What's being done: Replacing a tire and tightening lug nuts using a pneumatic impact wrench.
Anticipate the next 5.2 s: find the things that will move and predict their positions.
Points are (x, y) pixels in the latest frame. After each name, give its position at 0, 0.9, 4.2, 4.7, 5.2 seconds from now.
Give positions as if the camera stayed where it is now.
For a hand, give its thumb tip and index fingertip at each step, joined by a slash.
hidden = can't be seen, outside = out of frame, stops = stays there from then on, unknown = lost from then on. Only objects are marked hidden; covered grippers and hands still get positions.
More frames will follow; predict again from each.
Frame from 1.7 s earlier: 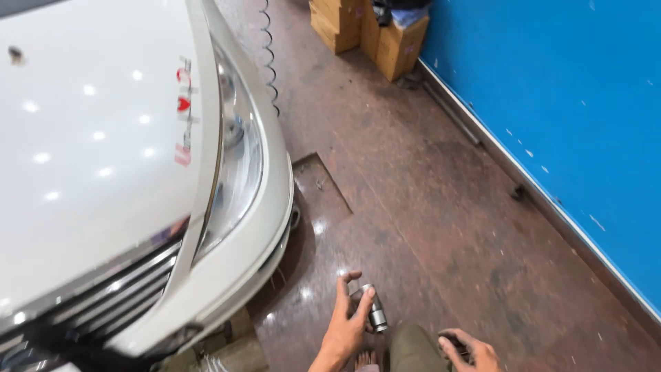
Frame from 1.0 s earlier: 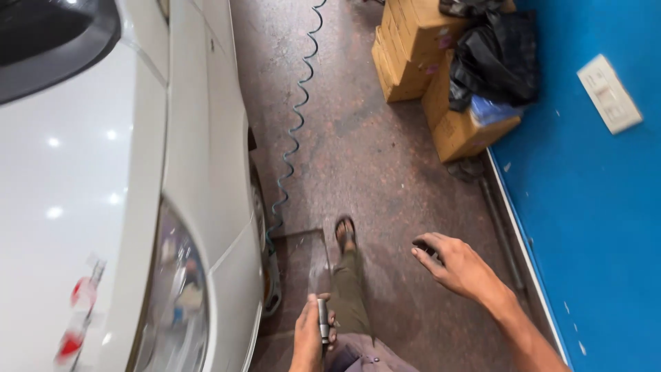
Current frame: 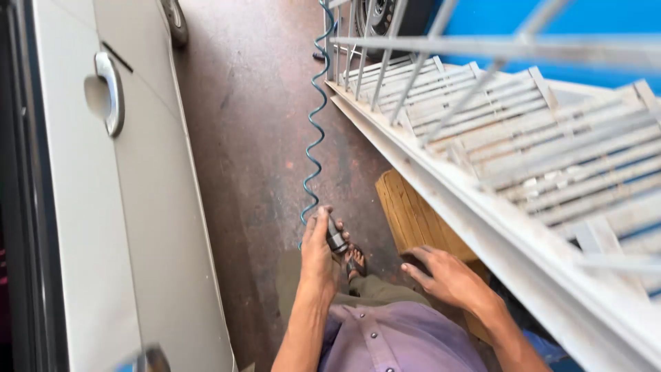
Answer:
short silver socket: (333, 234) (150, 19) hidden outside outside
left hand: (320, 212)/(328, 210) (154, 2)/(154, 15) outside outside outside
right hand: (404, 267)/(409, 252) (268, 47)/(276, 54) unknown

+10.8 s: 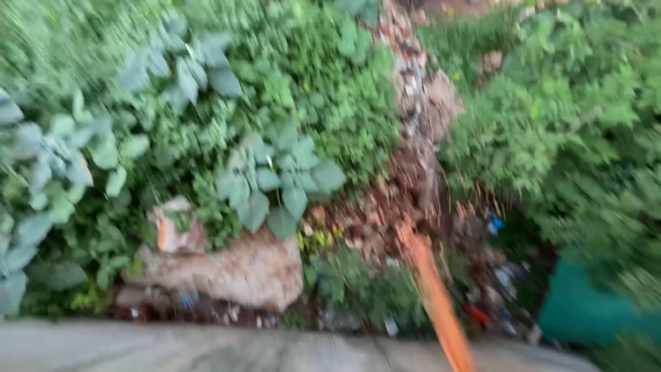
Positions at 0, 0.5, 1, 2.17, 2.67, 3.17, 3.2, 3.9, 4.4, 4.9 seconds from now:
right hand: (402, 333)/(408, 328) outside outside unknown

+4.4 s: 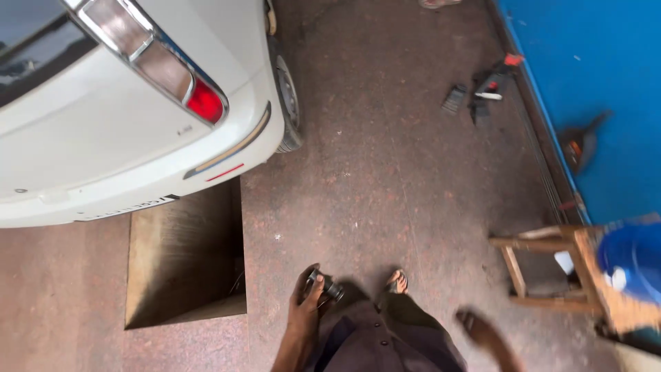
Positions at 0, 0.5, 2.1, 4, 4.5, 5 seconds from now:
long dark impact socket: (325, 285) (374, 39) outside hidden outside outside
left hand: (321, 277)/(319, 266) (364, 37)/(365, 41) outside unknown
right hand: (461, 317)/(464, 308) (459, 60)/(455, 65) outside outside outside outside

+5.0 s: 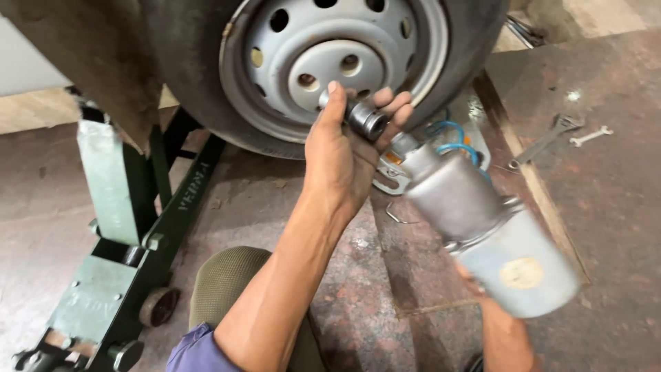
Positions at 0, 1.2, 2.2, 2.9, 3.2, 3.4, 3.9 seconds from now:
long dark impact socket: (354, 112) (340, 116) (322, 138) (332, 141) (330, 124) (333, 126) (335, 131)
silver pneumatic impact wrench: (485, 227) (434, 211) (373, 220) (361, 209) (356, 185) (359, 187) (368, 205)
blue coiled air hose: (454, 143) (413, 147) (432, 196) (434, 203) (436, 187) (431, 186) (451, 190)
left hand: (327, 85)/(355, 94) (323, 88)/(344, 94) (345, 150)/(354, 158) (325, 144)/(346, 161) (325, 120)/(330, 134) (327, 118)/(323, 134) (330, 131)/(352, 150)
right hand: (494, 212)/(492, 210) (404, 234)/(406, 224) (366, 240)/(376, 217) (362, 238)/(373, 205) (352, 217)/(373, 179) (348, 216)/(370, 183) (364, 228)/(380, 195)

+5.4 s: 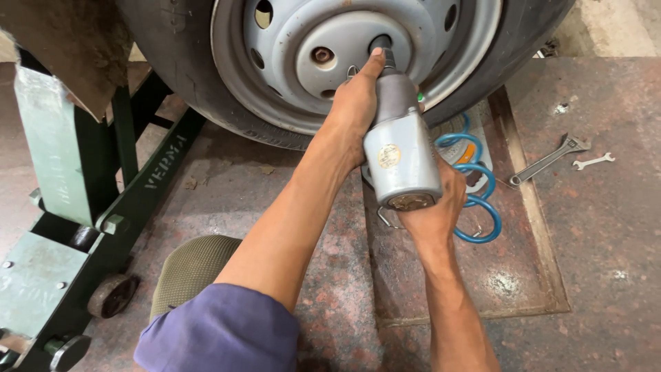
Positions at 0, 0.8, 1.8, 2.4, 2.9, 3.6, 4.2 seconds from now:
long dark impact socket: (383, 54) (335, 107) (332, 106) (394, 54) (400, 45) (397, 48) (394, 51)
silver pneumatic impact wrench: (400, 143) (352, 181) (342, 179) (420, 154) (419, 139) stops
blue coiled air hose: (473, 181) (433, 195) (430, 196) (476, 188) (485, 185) (479, 187) (484, 189)
left hand: (378, 47)/(408, 84) (328, 111)/(351, 132) (330, 99)/(321, 120) (392, 66)/(411, 92) (394, 46)/(421, 73) (397, 44)/(425, 76) (392, 47)/(419, 75)
right hand: (386, 170)/(405, 154) (347, 212)/(364, 179) (340, 217)/(368, 171) (401, 182)/(416, 165) (397, 173)/(413, 159) stops

